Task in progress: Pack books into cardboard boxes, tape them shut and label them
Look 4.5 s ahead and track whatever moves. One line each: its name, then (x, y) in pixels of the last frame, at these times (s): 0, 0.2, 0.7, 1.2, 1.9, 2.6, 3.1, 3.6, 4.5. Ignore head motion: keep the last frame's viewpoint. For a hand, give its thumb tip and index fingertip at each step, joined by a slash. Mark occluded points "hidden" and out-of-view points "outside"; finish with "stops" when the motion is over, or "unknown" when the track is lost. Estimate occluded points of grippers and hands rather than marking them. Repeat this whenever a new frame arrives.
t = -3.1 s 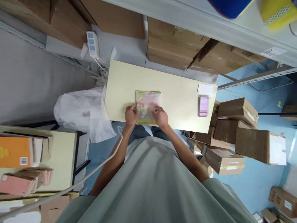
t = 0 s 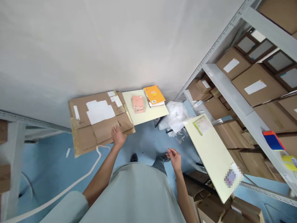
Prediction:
cardboard box with white labels and handwriting: hidden (100, 120) (98, 118) (79, 102) (177, 108) (236, 141) (230, 141) (232, 141) (227, 147)
right hand: (169, 148)/(167, 149) (162, 149)/(162, 149) (157, 148)/(157, 147) (153, 139)/(153, 137) (208, 142)/(207, 138) (256, 173)/(251, 170) (247, 171)/(245, 171) (251, 173)/(246, 173) unknown

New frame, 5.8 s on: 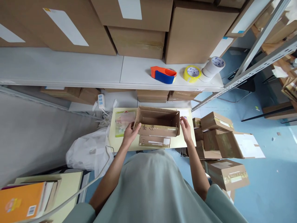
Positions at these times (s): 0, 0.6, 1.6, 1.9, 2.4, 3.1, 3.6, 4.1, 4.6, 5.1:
cardboard box with white labels and handwriting: (157, 126) (157, 125) (157, 127) (154, 126) (152, 127) (148, 131) stops
orange and blue tape dispenser: (163, 75) (163, 75) (163, 75) (163, 75) (163, 75) (161, 75) (159, 80) (152, 116) (143, 127) (145, 135)
left hand: (140, 123)/(138, 122) (137, 135)/(135, 126) (143, 125)/(140, 116) (144, 124)/(141, 116) (140, 124)/(139, 118) (130, 91)/(133, 90) (125, 104)/(127, 102) (123, 123)/(126, 116) (121, 130)/(125, 123) (123, 131)/(130, 132)
right hand: (181, 121)/(180, 116) (174, 107)/(175, 106) (173, 122)/(174, 119) (172, 121)/(174, 117) (170, 120)/(172, 119) (158, 79)/(165, 71) (158, 87)/(163, 81) (148, 123)/(152, 117) (145, 134)/(148, 126) (143, 139)/(147, 132)

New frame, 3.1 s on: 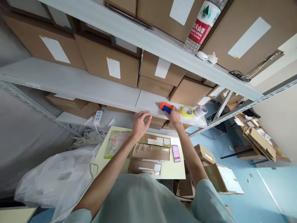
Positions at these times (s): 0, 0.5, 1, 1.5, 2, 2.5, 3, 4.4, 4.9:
orange and blue tape dispenser: (167, 108) (165, 112) (156, 139) (148, 147) (146, 156) (159, 148) (148, 138) (165, 147) (162, 148)
left hand: (151, 116)/(152, 116) (143, 125)/(144, 124) (137, 141)/(141, 134) (133, 146)/(137, 141) (133, 148)/(135, 151) (127, 144)/(128, 147) unknown
right hand: (165, 111)/(170, 107) (164, 117)/(168, 113) (153, 145)/(156, 139) (149, 154)/(152, 147) (146, 159)/(150, 153) (154, 148)/(163, 149) (142, 138)/(153, 139) (161, 147)/(168, 147) (160, 148)/(166, 147)

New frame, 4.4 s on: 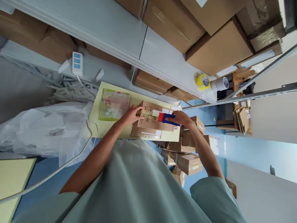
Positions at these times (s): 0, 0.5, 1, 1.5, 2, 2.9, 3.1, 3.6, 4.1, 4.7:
orange and blue tape dispenser: (169, 119) (165, 118) (169, 120) (187, 125) (178, 125) (174, 122) (180, 119) (186, 72) (179, 69) (179, 69)
left hand: (143, 117)/(144, 109) (143, 114)/(138, 109) (139, 109)/(137, 110) (137, 109)/(135, 110) (137, 109)/(135, 110) (137, 109)/(135, 111) (138, 108)/(136, 105) (174, 82)/(178, 78) (142, 101)/(142, 98) (140, 113)/(138, 114)
right hand: (166, 118)/(172, 118) (163, 118)/(168, 118) (169, 120)/(172, 119) (185, 125)/(188, 126) (178, 125)/(180, 124) (173, 125)/(176, 124) (179, 121)/(182, 122) (185, 79)/(188, 74) (181, 92)/(184, 86) (172, 118)/(170, 118)

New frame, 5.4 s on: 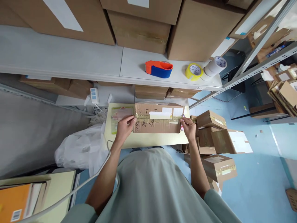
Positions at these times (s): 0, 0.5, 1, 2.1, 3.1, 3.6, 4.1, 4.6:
left hand: (135, 119)/(136, 117) (137, 133)/(138, 131) (138, 119)/(138, 115) (151, 119)/(152, 115) (149, 134)/(151, 129) (148, 132)/(151, 132) (147, 131)/(151, 129) unknown
right hand: (181, 119)/(180, 118) (175, 134)/(175, 136) (177, 116)/(175, 117) (167, 125)/(173, 117) (179, 122)/(177, 120) (174, 103)/(172, 104) (172, 104)/(171, 104) (169, 121)/(170, 118)

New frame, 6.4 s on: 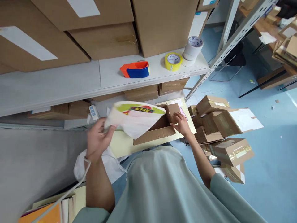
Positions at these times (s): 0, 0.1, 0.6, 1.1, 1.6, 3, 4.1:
green book in translucent wrap: (136, 118) (145, 119) (158, 120) (155, 122) (152, 119) hidden hidden
cardboard box with white labels and handwriting: (158, 129) (157, 127) (155, 124) (154, 123) (155, 123) (151, 118) (147, 125)
left hand: (116, 124)/(113, 120) (127, 123)/(127, 119) (149, 120)/(154, 117) (148, 122)/(152, 118) (149, 127)/(148, 117) (138, 124)/(132, 116) (131, 133)/(128, 126)
right hand: (171, 123)/(171, 117) (171, 123)/(171, 117) (171, 124)/(171, 117) (172, 124)/(171, 118) (175, 119)/(176, 114) (165, 112)/(167, 107) (161, 120)/(163, 118)

